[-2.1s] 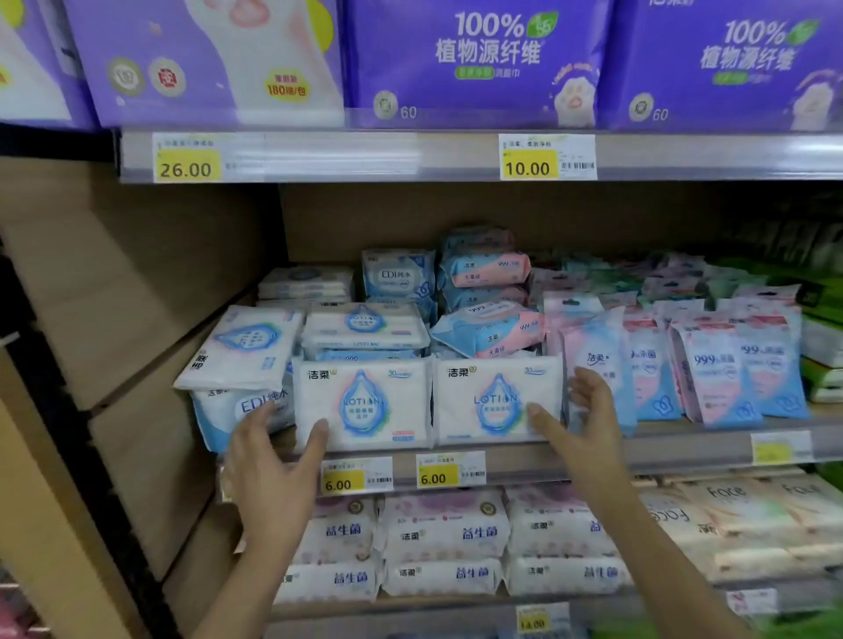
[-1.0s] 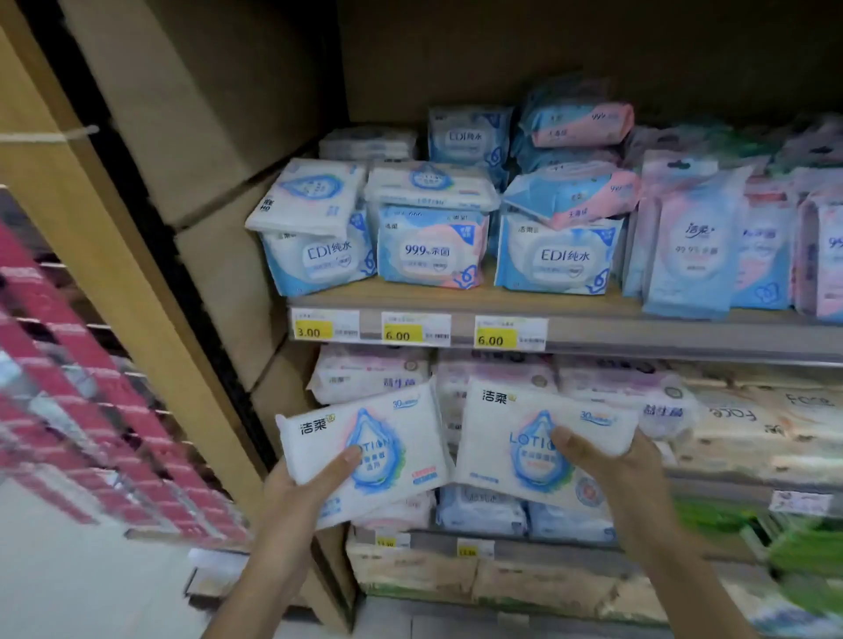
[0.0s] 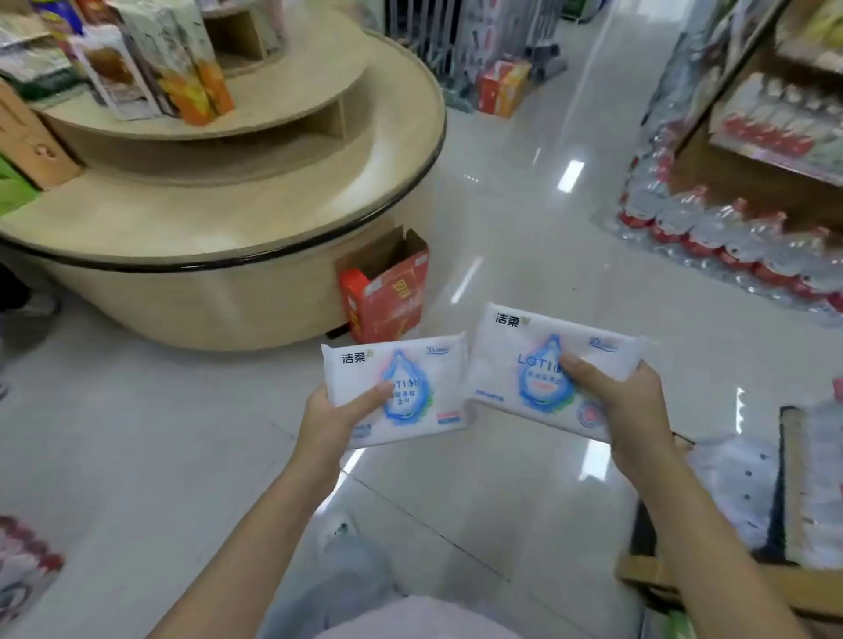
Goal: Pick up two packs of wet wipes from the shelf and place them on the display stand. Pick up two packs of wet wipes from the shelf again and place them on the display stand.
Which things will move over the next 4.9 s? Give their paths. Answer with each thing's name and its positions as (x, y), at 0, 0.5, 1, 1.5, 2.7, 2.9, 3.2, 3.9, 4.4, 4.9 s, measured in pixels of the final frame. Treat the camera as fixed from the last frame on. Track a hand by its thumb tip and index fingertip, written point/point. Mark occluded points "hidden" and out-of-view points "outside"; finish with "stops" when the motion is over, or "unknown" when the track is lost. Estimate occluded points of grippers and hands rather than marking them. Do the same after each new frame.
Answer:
white Lotion wet wipes pack: (396, 389) (173, 255) (133, 180) hidden hidden hidden hidden hidden hidden hidden
white Lotion wet wipes pack: (553, 372) (303, 264) (192, 166) (94, 158) (111, 182) (111, 182) (111, 182) hidden hidden hidden
left hand: (389, 387)/(378, 370) (165, 250)/(163, 247) (121, 157)/(134, 174) (66, 140)/(73, 158) (74, 137)/(75, 140) (91, 177)/(84, 178) (131, 216)/(121, 217) (252, 391)/(255, 397) (485, 611)/(485, 623) outside
right hand: (550, 355)/(559, 343) (300, 248)/(310, 248) (184, 151)/(191, 152) (88, 141)/(122, 145) (158, 168)/(155, 172) (153, 190)/(147, 187) (115, 298)/(105, 289) (203, 571)/(210, 560) outside outside

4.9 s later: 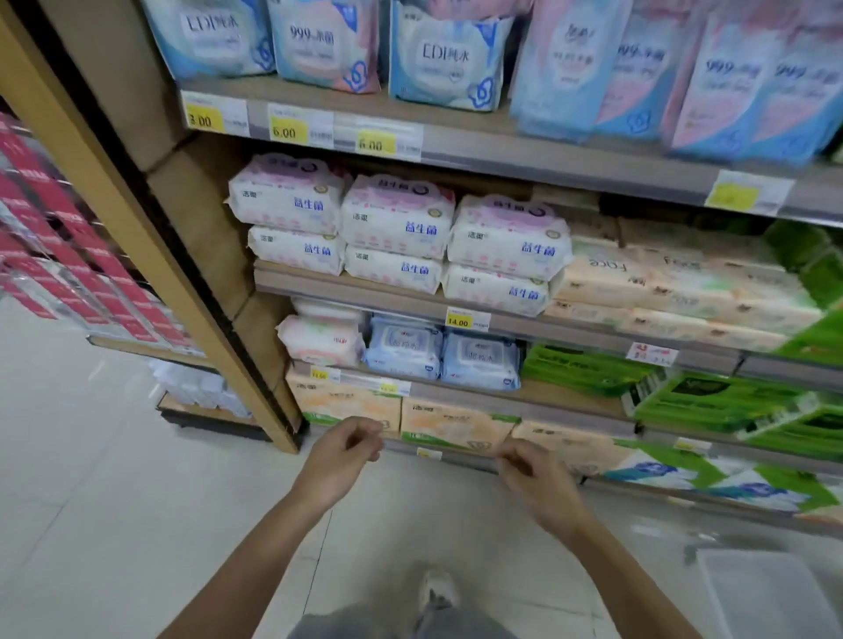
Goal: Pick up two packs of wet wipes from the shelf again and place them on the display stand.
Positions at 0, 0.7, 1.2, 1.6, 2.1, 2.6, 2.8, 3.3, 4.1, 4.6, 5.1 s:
white Lotion wet wipes pack: hidden outside outside outside outside (190, 148) (184, 232) outside hidden hidden hidden
white Lotion wet wipes pack: hidden outside outside outside outside (326, 143) (311, 220) (109, 432) hidden hidden hidden
left hand: (373, 435)/(382, 430) outside/(203, 10) outside outside outside (147, 133)/(170, 130) (156, 220)/(162, 225) outside unknown
right hand: (499, 462)/(491, 463) (356, 31)/(345, 16) outside outside outside (345, 154)/(341, 125) (322, 224)/(318, 204) (90, 444)/(85, 424) unknown

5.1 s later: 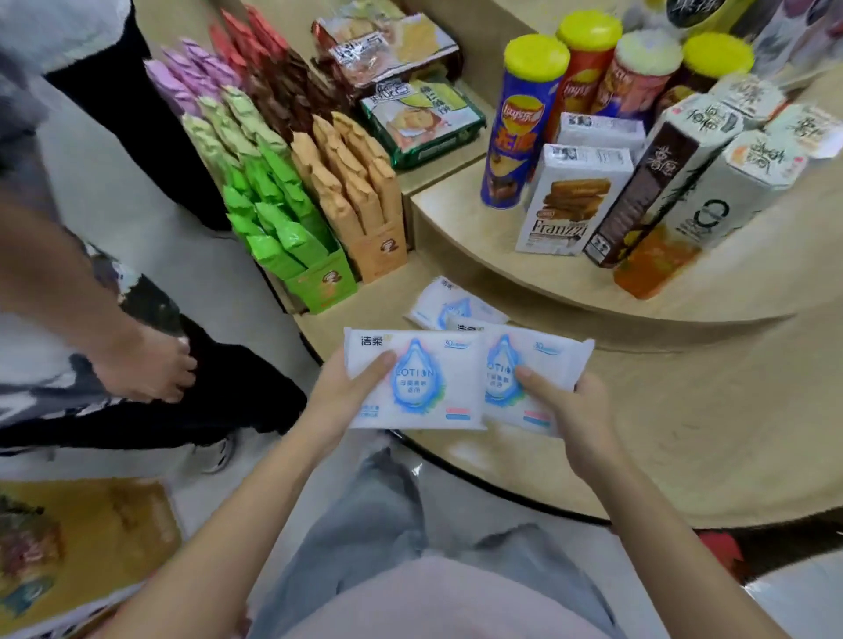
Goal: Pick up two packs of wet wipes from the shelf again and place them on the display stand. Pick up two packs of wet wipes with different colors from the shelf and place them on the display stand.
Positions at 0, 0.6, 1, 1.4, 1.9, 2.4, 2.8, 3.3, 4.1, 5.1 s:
white Lotion wet wipes pack: (415, 378) (453, 309) (435, 301) hidden hidden hidden hidden hidden hidden hidden
white Lotion wet wipes pack: (520, 377) (543, 389) (486, 323) (456, 315) (463, 313) stops
left hand: (393, 346)/(393, 341) (450, 288)/(445, 288) (445, 285)/(436, 287) (441, 290)/(436, 296) (410, 275)/(411, 279) (450, 437)/(436, 434) outside outside unknown
right hand: (519, 368)/(521, 356) (545, 378)/(555, 376) (487, 315)/(494, 314) (460, 309)/(506, 314) (515, 347)/(511, 347) (476, 564)/(462, 561) outside outside unknown

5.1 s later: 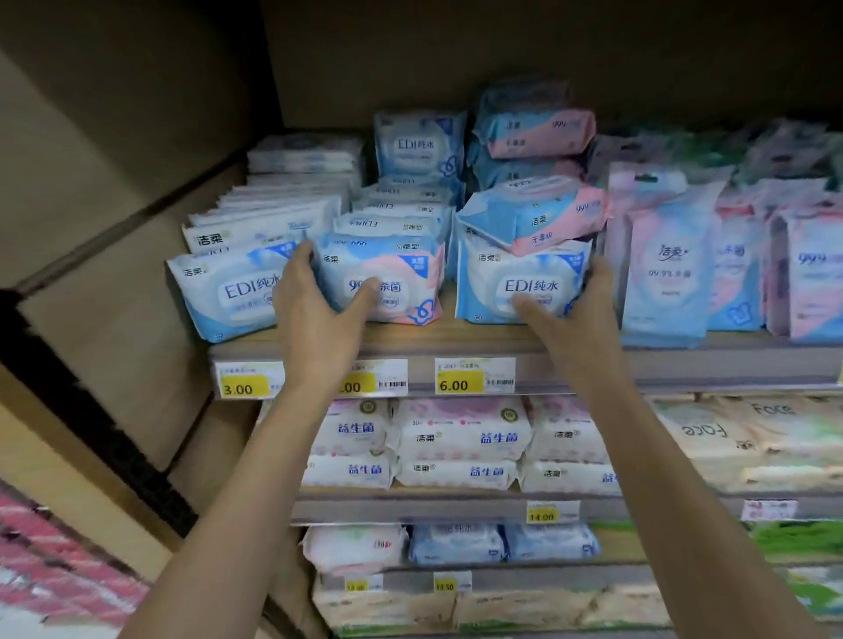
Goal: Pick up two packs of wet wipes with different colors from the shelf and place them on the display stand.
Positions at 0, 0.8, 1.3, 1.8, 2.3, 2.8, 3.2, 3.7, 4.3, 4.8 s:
pink and blue 99.9% wipes pack: (381, 278) (391, 290) (382, 298) (378, 314) (323, 382) outside hidden hidden hidden hidden
blue EDI wipes pack: (523, 281) (532, 280) (551, 290) (545, 314) (495, 371) outside hidden hidden hidden hidden
left hand: (381, 280)/(316, 245) (401, 285)/(356, 253) (377, 266)/(355, 261) (373, 279)/(352, 275) (311, 366)/(301, 350) outside unknown
right hand: (513, 295)/(560, 262) (524, 263)/(553, 250) (545, 262)/(559, 248) (554, 277)/(547, 271) (508, 357)/(497, 328) (374, 625)/(358, 580) unknown

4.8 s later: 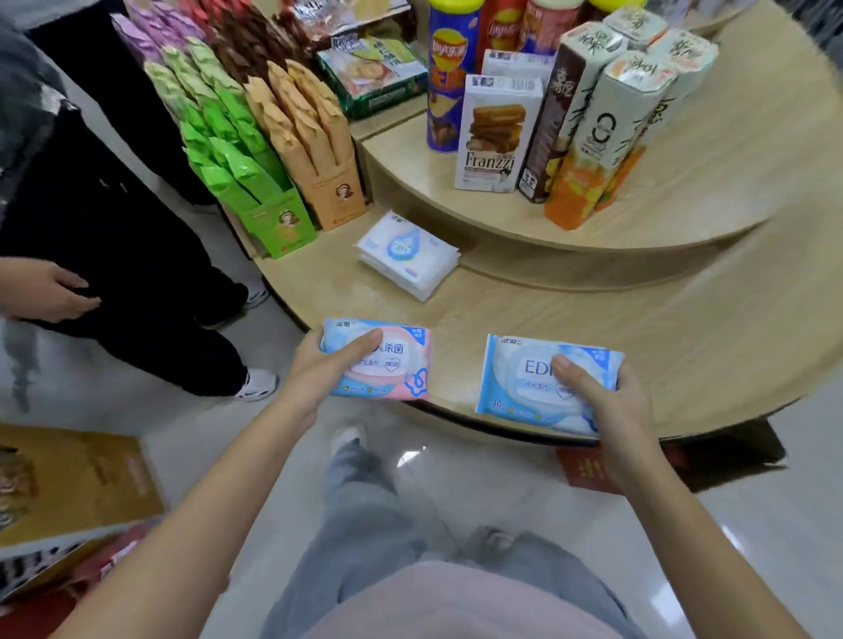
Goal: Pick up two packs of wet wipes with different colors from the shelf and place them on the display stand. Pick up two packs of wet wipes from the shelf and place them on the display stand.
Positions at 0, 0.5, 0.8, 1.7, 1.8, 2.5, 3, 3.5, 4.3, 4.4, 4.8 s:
pink and blue 99.9% wipes pack: (377, 360) (344, 286) (349, 297) stops
blue EDI wipes pack: (549, 383) (424, 328) (419, 337) stops
left hand: (378, 335)/(365, 329) (352, 272)/(342, 268) (356, 281)/(342, 283) (378, 367)/(383, 376) (405, 392)/(410, 400) outside outside unknown
right hand: (552, 365)/(568, 358) (424, 311)/(442, 322) (419, 319)/(440, 331) (452, 466)/(441, 469) (428, 535)/(417, 534) outside outside outside unknown

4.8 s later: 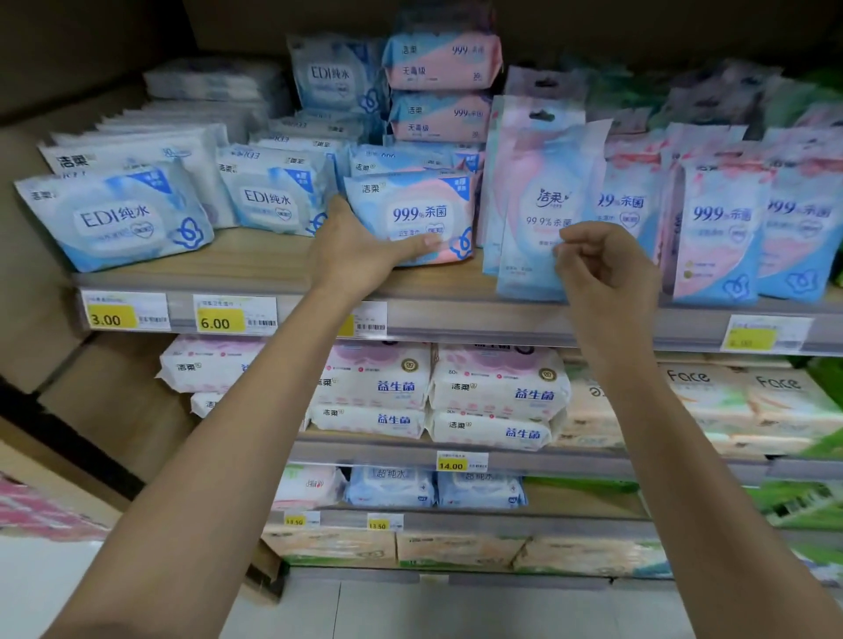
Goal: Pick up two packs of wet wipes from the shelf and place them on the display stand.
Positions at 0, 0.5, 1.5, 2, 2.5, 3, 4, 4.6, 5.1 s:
pink and blue 99.9% wipes pack: (412, 217) (182, 239) outside outside hidden hidden hidden hidden hidden
blue EDI wipes pack: (116, 216) (116, 216) (161, 189) (226, 604) outside hidden hidden hidden hidden
left hand: (439, 234)/(367, 207) (209, 254)/(145, 237) outside outside unknown
right hand: (565, 253)/(563, 236) (359, 214)/(348, 194) (66, 221)/(119, 180) outside/(176, 626) unknown

